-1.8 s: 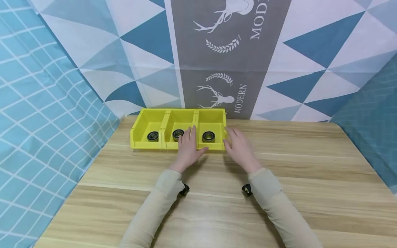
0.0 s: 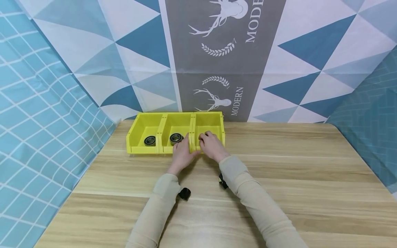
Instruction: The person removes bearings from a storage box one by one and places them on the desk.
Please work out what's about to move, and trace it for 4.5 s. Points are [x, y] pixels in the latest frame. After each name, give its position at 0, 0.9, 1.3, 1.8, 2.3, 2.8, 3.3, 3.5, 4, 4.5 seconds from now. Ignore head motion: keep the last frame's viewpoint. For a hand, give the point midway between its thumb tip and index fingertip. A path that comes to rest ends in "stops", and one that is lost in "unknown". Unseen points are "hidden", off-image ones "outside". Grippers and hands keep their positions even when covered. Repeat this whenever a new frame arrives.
black ring bearing: [203, 138] [204, 138] [203, 139] [204, 141] [205, 142] [208, 145] [211, 146] [212, 149] [218, 152] [223, 154]
right hand: [196, 140] [195, 139] [195, 141] [195, 143] [197, 144] [198, 147] [202, 149] [203, 151] [208, 155] [213, 157]

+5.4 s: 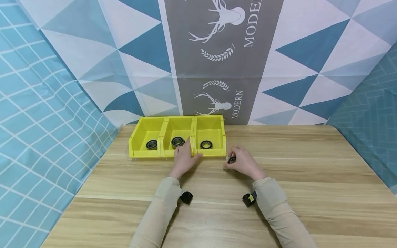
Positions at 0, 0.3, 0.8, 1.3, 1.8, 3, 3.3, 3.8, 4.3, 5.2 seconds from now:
black ring bearing: [232, 160] [231, 162] [231, 162] [230, 163] [229, 165] [230, 168] [231, 171] hidden hidden hidden
right hand: [224, 164] [223, 167] [223, 167] [222, 168] [221, 169] [219, 162] [211, 154] [200, 145] [195, 146] [194, 145]

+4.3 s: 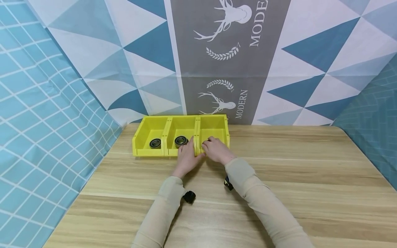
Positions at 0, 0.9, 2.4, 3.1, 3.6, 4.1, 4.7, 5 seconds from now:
right hand: [198, 145] [197, 145] [200, 143] [201, 143] [203, 142] [205, 138] [205, 134] [205, 137]

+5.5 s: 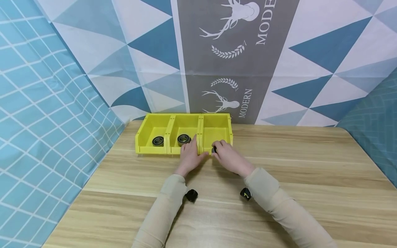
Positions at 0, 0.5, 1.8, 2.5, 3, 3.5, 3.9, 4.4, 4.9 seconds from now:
black ring bearing: [215, 149] [211, 161] [213, 169] [216, 170] stops
left hand: [198, 144] [198, 143] [197, 143] [185, 136] stops
right hand: [209, 150] [205, 163] [203, 171] [199, 148] stops

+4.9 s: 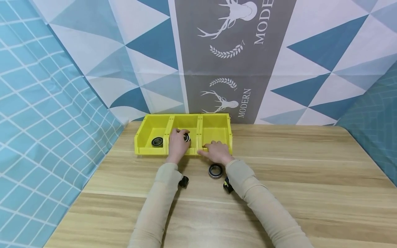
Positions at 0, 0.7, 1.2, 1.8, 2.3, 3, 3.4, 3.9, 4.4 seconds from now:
black ring bearing: [186, 138] [186, 140] [184, 146] [190, 159] [196, 166] [198, 170] stops
left hand: [185, 137] [186, 139] [186, 147] [191, 162] [197, 169] [198, 175] stops

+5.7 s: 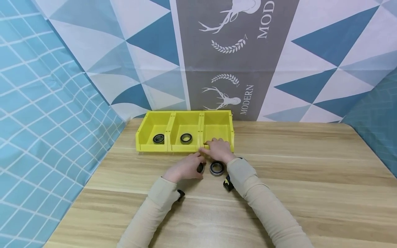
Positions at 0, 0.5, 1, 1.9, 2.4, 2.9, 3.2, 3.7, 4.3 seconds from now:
left hand: [200, 170] [191, 146] [188, 136] [187, 139] [186, 137] [188, 138] [189, 137] [188, 135] [183, 140]

